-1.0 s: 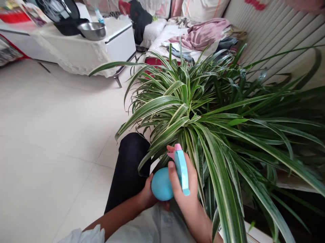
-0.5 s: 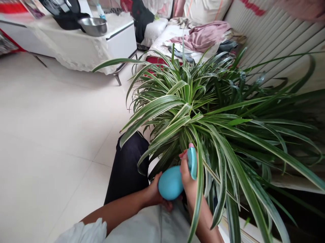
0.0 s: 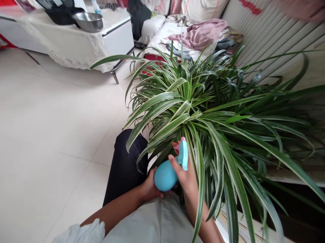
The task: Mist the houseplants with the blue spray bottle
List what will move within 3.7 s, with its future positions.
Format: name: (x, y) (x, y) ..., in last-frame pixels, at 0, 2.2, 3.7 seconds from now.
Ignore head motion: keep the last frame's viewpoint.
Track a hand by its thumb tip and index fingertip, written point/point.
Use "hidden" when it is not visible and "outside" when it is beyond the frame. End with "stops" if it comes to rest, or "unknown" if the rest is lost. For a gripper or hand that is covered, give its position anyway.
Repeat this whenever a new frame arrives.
blue spray bottle with pink nozzle: (170, 172) (203, 169) (184, 160)
left hand: (157, 166)/(175, 178) (176, 154)/(189, 173) (163, 151)/(175, 167)
right hand: (170, 155)/(179, 138) (216, 150)/(227, 141) (187, 145)/(190, 135)

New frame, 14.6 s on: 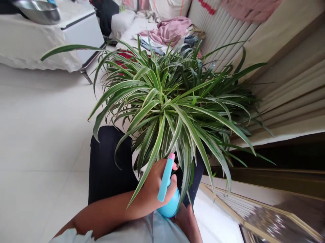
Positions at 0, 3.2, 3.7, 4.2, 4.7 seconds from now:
blue spray bottle with pink nozzle: (168, 196) (186, 211) (206, 191) (207, 172) (207, 164)
left hand: (173, 175)/(177, 168) (211, 235)/(207, 188) (180, 168)/(189, 155) (188, 155)/(201, 167) (185, 150)/(194, 155)

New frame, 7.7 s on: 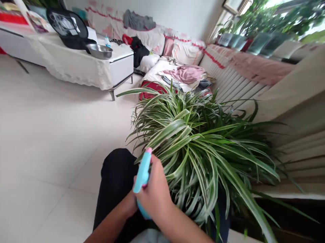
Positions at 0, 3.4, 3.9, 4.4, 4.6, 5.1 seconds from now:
blue spray bottle with pink nozzle: (143, 189) (166, 162) (165, 162) (176, 149) (177, 149) (175, 146)
right hand: (140, 182)/(144, 156) (165, 147)/(168, 142) (164, 146)/(169, 143) (183, 133)/(197, 121) (182, 128)/(194, 115) (181, 126)/(182, 124)

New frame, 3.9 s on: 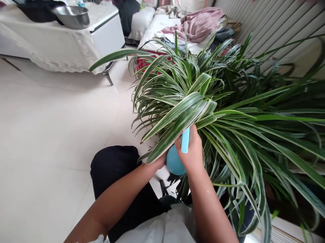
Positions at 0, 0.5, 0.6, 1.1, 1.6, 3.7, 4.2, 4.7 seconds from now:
blue spray bottle with pink nozzle: (178, 155) (192, 137) (194, 137) (190, 132) (171, 140) (148, 131) (149, 128) (141, 132)
right hand: (175, 134)/(180, 129) (206, 115)/(230, 90) (204, 107)/(226, 79) (199, 103)/(200, 100) (162, 123)/(165, 104) (134, 116)/(138, 97) (142, 115)/(154, 100) (134, 154)/(145, 115)

